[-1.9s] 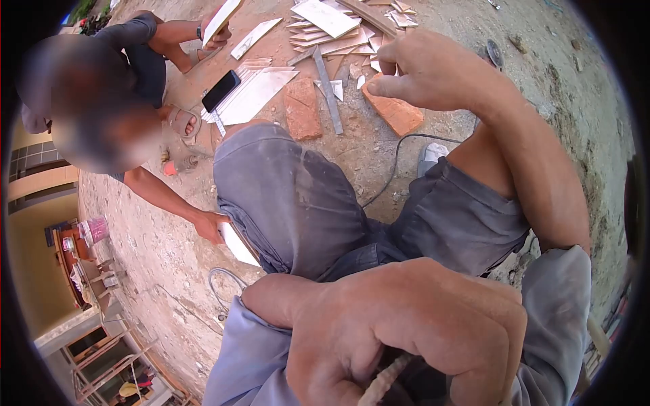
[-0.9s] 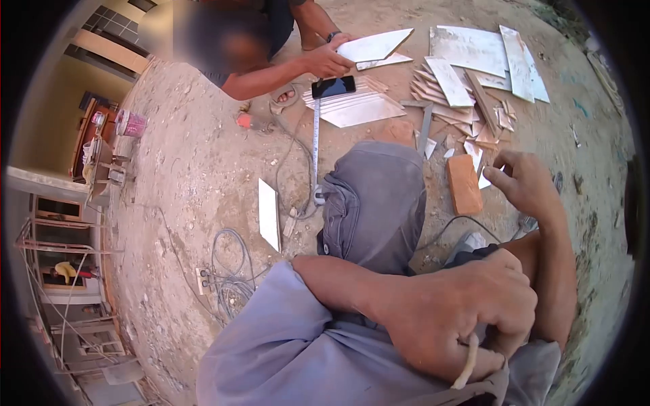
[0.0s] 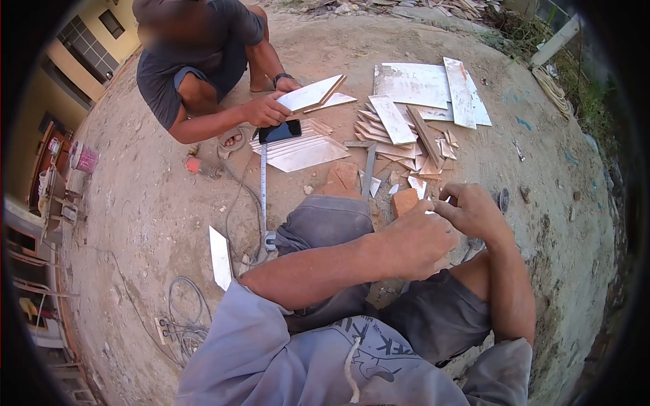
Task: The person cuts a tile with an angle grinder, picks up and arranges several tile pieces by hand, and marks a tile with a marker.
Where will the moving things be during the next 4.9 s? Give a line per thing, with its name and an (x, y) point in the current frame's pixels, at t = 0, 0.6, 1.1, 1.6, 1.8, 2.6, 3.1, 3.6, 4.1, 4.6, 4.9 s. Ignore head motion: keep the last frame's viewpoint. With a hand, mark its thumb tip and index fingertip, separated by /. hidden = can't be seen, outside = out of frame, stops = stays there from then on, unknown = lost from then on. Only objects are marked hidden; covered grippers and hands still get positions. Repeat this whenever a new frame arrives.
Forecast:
left hand: (441, 261)/(441, 246) (442, 270)/(439, 252) (439, 277)/(440, 258) (438, 277)/(439, 257) (440, 277)/(440, 257) (439, 277)/(440, 256) (439, 277)/(440, 256) (438, 277)/(438, 257) (435, 273)/(432, 253) stops

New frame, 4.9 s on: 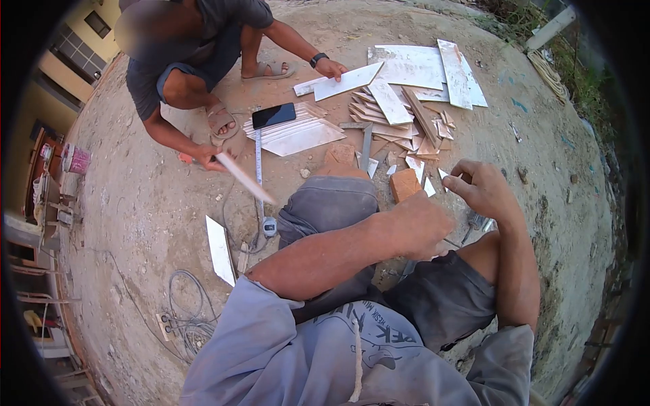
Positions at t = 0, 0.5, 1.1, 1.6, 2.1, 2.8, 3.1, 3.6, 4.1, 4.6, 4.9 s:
left hand: (439, 253)/(435, 232) (438, 244)/(440, 229) outside (431, 396)/(449, 380) outside/(434, 400) (303, 389)/(322, 387) (263, 348)/(284, 333) (251, 234)/(248, 231) (239, 366)/(266, 363) (254, 231)/(242, 223) (233, 259)/(205, 251)
right hand: (447, 182)/(458, 183) (464, 174)/(472, 178) (461, 173)/(470, 175) (466, 175)/(476, 179) (468, 178)/(477, 181) (462, 177)/(467, 185) (456, 173)/(464, 182) (460, 174)/(466, 184) (460, 175)/(467, 184) (471, 179)/(478, 188) (487, 188)/(492, 198)

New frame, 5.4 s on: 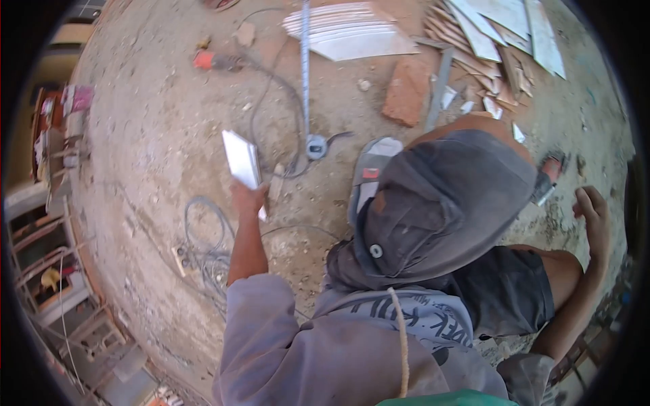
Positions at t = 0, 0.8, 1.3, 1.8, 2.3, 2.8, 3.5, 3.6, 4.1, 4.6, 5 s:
small stack of angle-cut white tiles: (243, 162) (241, 160) (250, 167) (254, 150) (258, 132) stops
smudged medium white tile: (477, 36) (477, 36) (477, 36) (477, 36) (477, 36) (477, 19) (492, 101) (491, 113) (488, 122) stops
left hand: (266, 185)/(232, 176) (258, 189)/(224, 169) (252, 136)/(226, 135) (520, 105)/(485, 38) (528, 164)/(529, 98) (529, 161)/(522, 103) (489, 121)/(476, 19) (491, 150)/(490, 47) (500, 181)/(511, 77) (517, 186)/(522, 89) (487, 87)/(448, 44)
right hand: (581, 190)/(578, 200) (580, 203)/(577, 210) (586, 200)/(584, 202) (559, 188)/(565, 185) (488, 54)/(500, 49) (482, 42)/(492, 38) (486, 149)/(513, 130) (483, 157)/(512, 141) (476, 169)/(504, 152) (500, 93)/(515, 93) (473, 26)/(490, 23)

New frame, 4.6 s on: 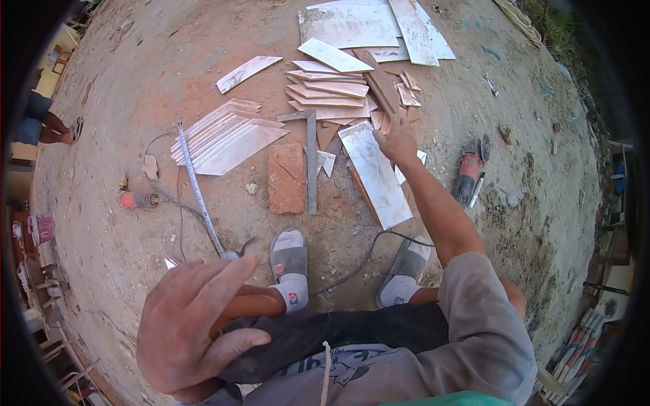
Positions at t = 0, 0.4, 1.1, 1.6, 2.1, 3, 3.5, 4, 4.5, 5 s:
smudged medium white tile: (375, 175) (375, 175) (375, 175) (375, 175) (369, 183) (372, 178) (369, 181) (366, 194) (368, 181) (376, 185)
clean white trapezoid tile: (335, 56) (326, 54) (380, 156) (374, 168) (375, 185) (372, 180) (376, 186) (367, 164) (339, 107) (340, 108)
left hand: (265, 343)/(247, 260) (251, 242)/(230, 194) (282, 324)/(259, 245) (252, 309)/(222, 249) (279, 299)/(274, 260) (346, 170)/(345, 177) (347, 172)/(346, 177) (346, 172)/(336, 170) (352, 175)/(344, 170) (357, 174)/(341, 171)
right hand: (373, 134)/(392, 121) (331, 71)/(348, 56) (379, 189)/(405, 178) (372, 209)/(402, 181) (389, 225)/(405, 191) (382, 213)/(404, 187) (385, 218)/(402, 195) (377, 194)/(397, 172) (349, 132)/(368, 110) (381, 179)/(401, 162)

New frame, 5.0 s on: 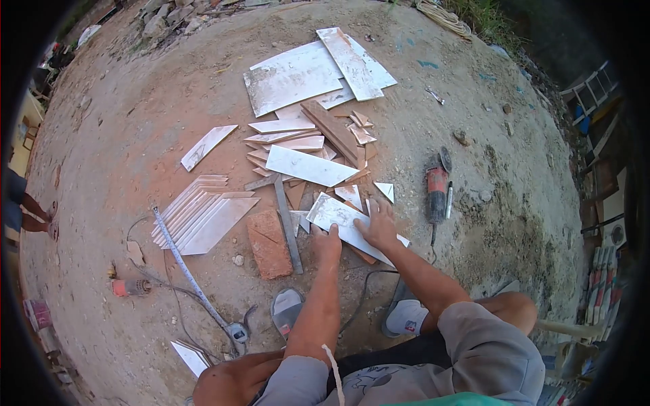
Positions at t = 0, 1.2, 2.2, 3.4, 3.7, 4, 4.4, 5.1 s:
long white tile with orange stain: hidden (350, 69) (350, 69) (350, 69) (345, 67) (343, 64) (348, 63) (358, 159)
left hand: (334, 224)/(317, 224) (348, 151)/(335, 155) (394, 241)/(386, 230) (270, 222)/(248, 218) (270, 221)/(248, 217) (271, 223)/(248, 218) (270, 222)/(248, 217) (299, 211)/(303, 209)
right hand: (357, 222)/(371, 200) (425, 176)/(439, 174) (419, 189)/(428, 180) (363, 106)/(376, 90) (350, 97)/(367, 81) (354, 98)/(373, 83) (366, 108)/(380, 98) (374, 234)/(360, 213)

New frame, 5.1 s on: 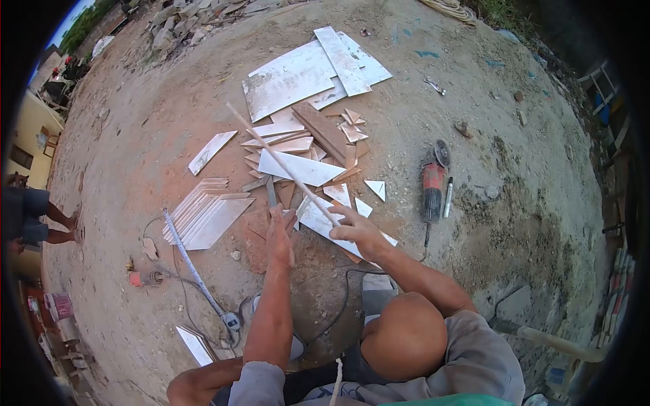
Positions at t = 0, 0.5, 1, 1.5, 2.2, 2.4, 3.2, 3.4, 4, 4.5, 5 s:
long white tile with orange stain: (284, 165) (286, 176) (321, 92) (330, 131) stops
long dusty white tile: (342, 61) (342, 61) (342, 61) (340, 61) (380, 100) (391, 111) (258, 274) (245, 277) (254, 258) (255, 251) (251, 242)
left hand: (272, 212)/(283, 209) (303, 205)/(300, 195) (269, 198)/(259, 195) (281, 223)/(266, 215) (275, 226)/(263, 223) (280, 220)/(270, 217) (261, 271)/(262, 253) (246, 289)/(248, 264) (254, 272)/(257, 265) (245, 254)/(253, 261) (242, 248)/(239, 255)
right hand: (331, 235)/(329, 213) (320, 207)/(335, 202) (348, 112)/(354, 122) (351, 91)/(368, 84) (362, 106)/(362, 95) (376, 99)/(374, 109) (334, 312)/(320, 267) (371, 314)/(364, 282) (452, 307)/(446, 296) (388, 256)/(390, 254) (384, 257)/(387, 253)

